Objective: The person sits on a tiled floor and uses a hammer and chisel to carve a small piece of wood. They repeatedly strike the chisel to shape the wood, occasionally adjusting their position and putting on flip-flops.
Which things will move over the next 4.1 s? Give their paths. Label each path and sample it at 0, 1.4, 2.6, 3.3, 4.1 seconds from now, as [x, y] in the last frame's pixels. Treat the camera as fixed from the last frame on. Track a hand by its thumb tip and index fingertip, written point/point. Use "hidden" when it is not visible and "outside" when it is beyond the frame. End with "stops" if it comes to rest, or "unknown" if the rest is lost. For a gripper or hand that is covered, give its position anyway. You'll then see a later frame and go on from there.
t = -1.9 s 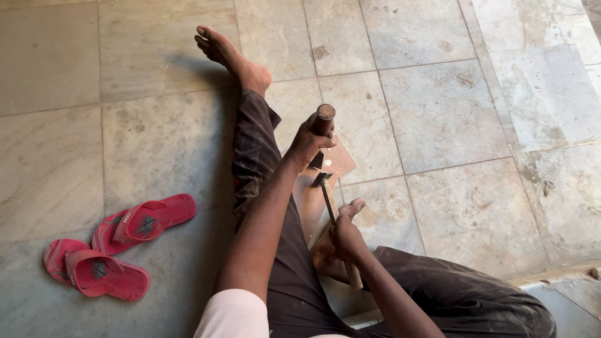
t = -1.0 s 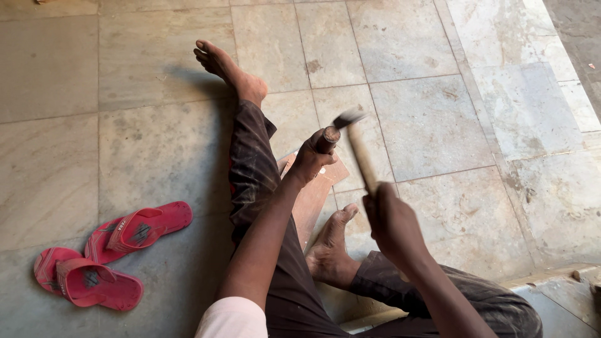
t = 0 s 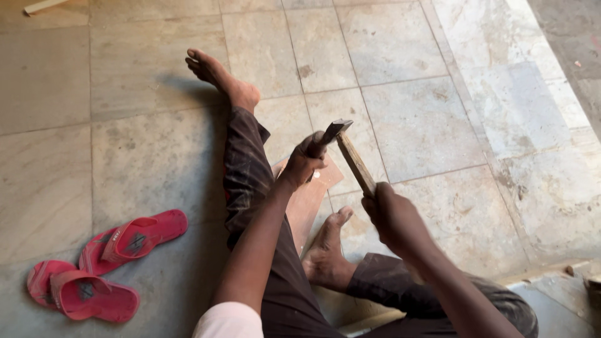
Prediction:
hammer with wooden handle: [362, 173] [373, 170] [357, 209] [326, 210] [326, 202]
chisel with wooden handle: [316, 150] [316, 156] [298, 144] [291, 139] [309, 144]
left hand: [324, 165]/[325, 141] [326, 167]/[328, 150] [311, 152]/[306, 139] [304, 144]/[297, 136] [323, 152]/[321, 141]
right hand: [363, 195]/[374, 200] [374, 204]/[387, 206] [346, 219]/[350, 224] [310, 219]/[319, 217] [310, 210]/[319, 210]

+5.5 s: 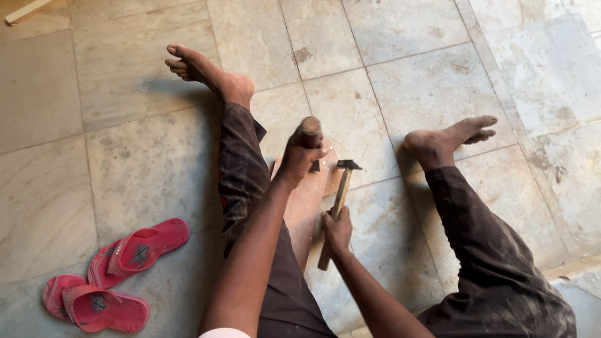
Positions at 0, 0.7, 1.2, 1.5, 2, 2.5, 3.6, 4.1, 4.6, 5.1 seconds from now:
hammer with wooden handle: [338, 205] [385, 174] [367, 171] [380, 170] [360, 174] [397, 155] [371, 173] [370, 224] stops
chisel with wooden handle: [312, 143] [316, 143] [316, 146] [318, 147] [315, 149] [317, 149] [313, 145] [266, 134] [311, 137] [311, 139]
left hand: [327, 151]/[321, 137] [328, 152]/[324, 141] [331, 158]/[328, 141] [331, 157]/[330, 141] [331, 157]/[329, 141] [330, 159]/[329, 139] [323, 157]/[322, 136] [277, 132]/[262, 119] [328, 145]/[320, 136] [326, 148]/[319, 137]
right hand: [324, 214]/[332, 214] [377, 199]/[379, 198] [373, 200]/[387, 205] [383, 202]/[397, 199] [372, 203]/[389, 207] [383, 194]/[398, 191] [372, 197]/[387, 206] [357, 229]/[362, 238] stops

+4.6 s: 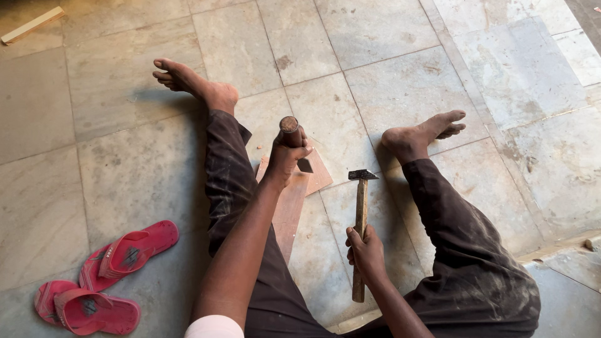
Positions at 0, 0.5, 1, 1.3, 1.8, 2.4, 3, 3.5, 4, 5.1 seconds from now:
hammer with wooden handle: [361, 223] [360, 224] [360, 219] [366, 202] [365, 200] [366, 203] [363, 193] [347, 178] [413, 138] [425, 134]
chisel with wooden handle: [295, 143] [294, 144] [294, 147] [309, 148] [283, 141] [287, 143] [308, 147] stops
left hand: [311, 150]/[303, 141] [310, 152]/[303, 142] [307, 153]/[302, 142] [325, 156]/[320, 141] [296, 146]/[287, 132] [302, 148]/[294, 138] [321, 157]/[317, 136] [319, 158]/[315, 137] [320, 159]/[315, 146] [320, 159]/[318, 140]
right hand: [349, 229]/[352, 237] [348, 230]/[353, 237] [348, 226]/[354, 235] [352, 215]/[359, 223] [353, 215]/[361, 223] [353, 217]/[361, 225] [352, 211]/[362, 220] [344, 206]/[359, 211] [373, 199]/[387, 185] [423, 189]/[406, 191]

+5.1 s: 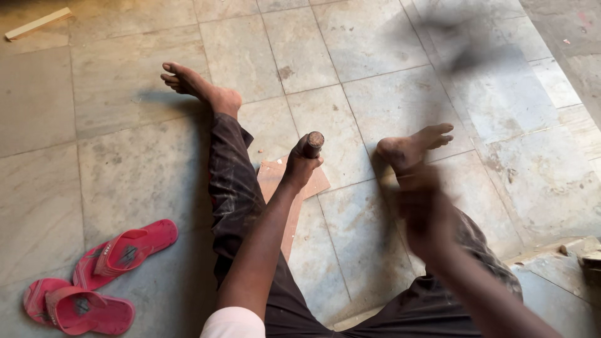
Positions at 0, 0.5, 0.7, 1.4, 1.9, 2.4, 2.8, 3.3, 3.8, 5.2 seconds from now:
hammer with wooden handle: [427, 131] [382, 154] [365, 151] [359, 173] [376, 171] [373, 186] [363, 214] [356, 220] [356, 219] [358, 211]
chisel with wooden handle: [310, 151] [311, 150] [309, 151] [313, 154] [315, 152] [283, 143] [278, 137] [295, 143] [295, 143] [300, 141]
left hand: [322, 160]/[320, 143] [322, 159]/[320, 144] [321, 160]/[319, 144] [324, 163]/[324, 144] [326, 162]/[326, 143] [297, 152]/[291, 137] [289, 141]/[279, 128] [308, 151]/[303, 143] [307, 152]/[304, 142] [307, 150]/[308, 137]
right hand: [425, 180]/[410, 183] [380, 190]/[382, 195] [385, 198]/[394, 201] [369, 204]/[386, 211] [373, 205]/[386, 210] [373, 212]/[381, 226] [361, 230]/[367, 247] [353, 236]/[358, 251] [353, 235]/[359, 251] [356, 229]/[363, 246]

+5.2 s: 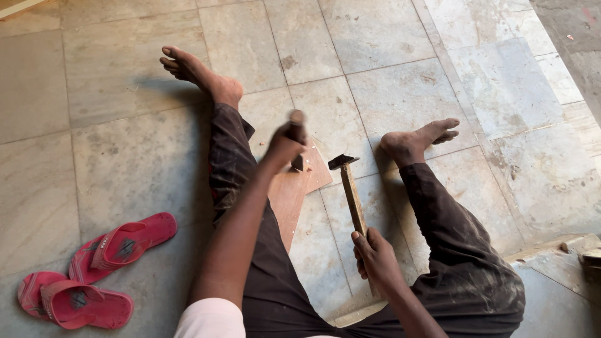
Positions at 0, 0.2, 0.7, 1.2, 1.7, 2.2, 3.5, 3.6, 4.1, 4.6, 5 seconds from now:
hammer with wooden handle: [357, 214] [357, 213] [357, 215] [358, 216] [359, 214] [361, 211] [371, 172] [367, 170] [349, 163] [359, 183] [328, 220]
chisel with wooden handle: [297, 139] [314, 142] [282, 136] [317, 141] [302, 139] [296, 135] [300, 145] [300, 146] [298, 147] [271, 139] [240, 133]
left hand: [304, 149]/[305, 135] [316, 149]/[319, 130] [293, 141]/[288, 128] [322, 152]/[329, 129] [310, 148]/[310, 127] [307, 143]/[303, 126] [308, 154]/[308, 135] [309, 154]/[308, 137] [305, 153]/[303, 135] [282, 144]/[278, 136] [254, 139]/[248, 135]
right hand: [354, 232]/[361, 250] [355, 232]/[363, 250] [355, 234]/[360, 250] [356, 235]/[361, 251] [356, 233]/[362, 250] [358, 232]/[365, 248] [375, 216]/[377, 222] [360, 205]/[374, 208] [363, 193]/[378, 201] [357, 208]/[364, 221] [322, 233]/[331, 245]

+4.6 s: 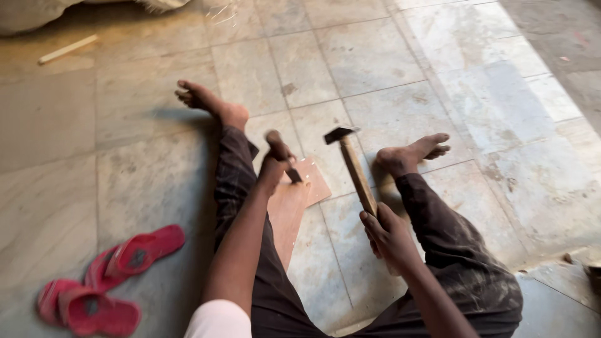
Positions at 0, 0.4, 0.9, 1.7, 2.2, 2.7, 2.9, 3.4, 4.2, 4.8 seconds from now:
hammer with wooden handle: [362, 190] [338, 230] [327, 224] [338, 214] [342, 217] [341, 216] [341, 215] [341, 216] [346, 159] [344, 160]
chisel with wooden handle: [284, 157] [255, 150] [265, 176] [264, 165] [281, 164] stops
long rectangular plywood piece: [285, 218] [285, 218] [275, 225] [299, 232] stops
left hand: [294, 161]/[290, 154] [268, 156]/[262, 152] [268, 184]/[262, 174] [277, 161]/[269, 159] [296, 165]/[293, 165] [297, 170]/[290, 167] [296, 170]/[290, 166] [296, 167]/[289, 164] [297, 168]/[286, 156] [295, 170]/[285, 156]
right hand: [362, 213]/[370, 226] [332, 242]/[341, 254] [315, 241]/[322, 240] [325, 233]/[331, 231] [325, 233]/[333, 231] [325, 232]/[332, 231] [325, 232]/[331, 230] [325, 231]/[332, 231] [353, 195]/[361, 188] [358, 198]/[372, 199]

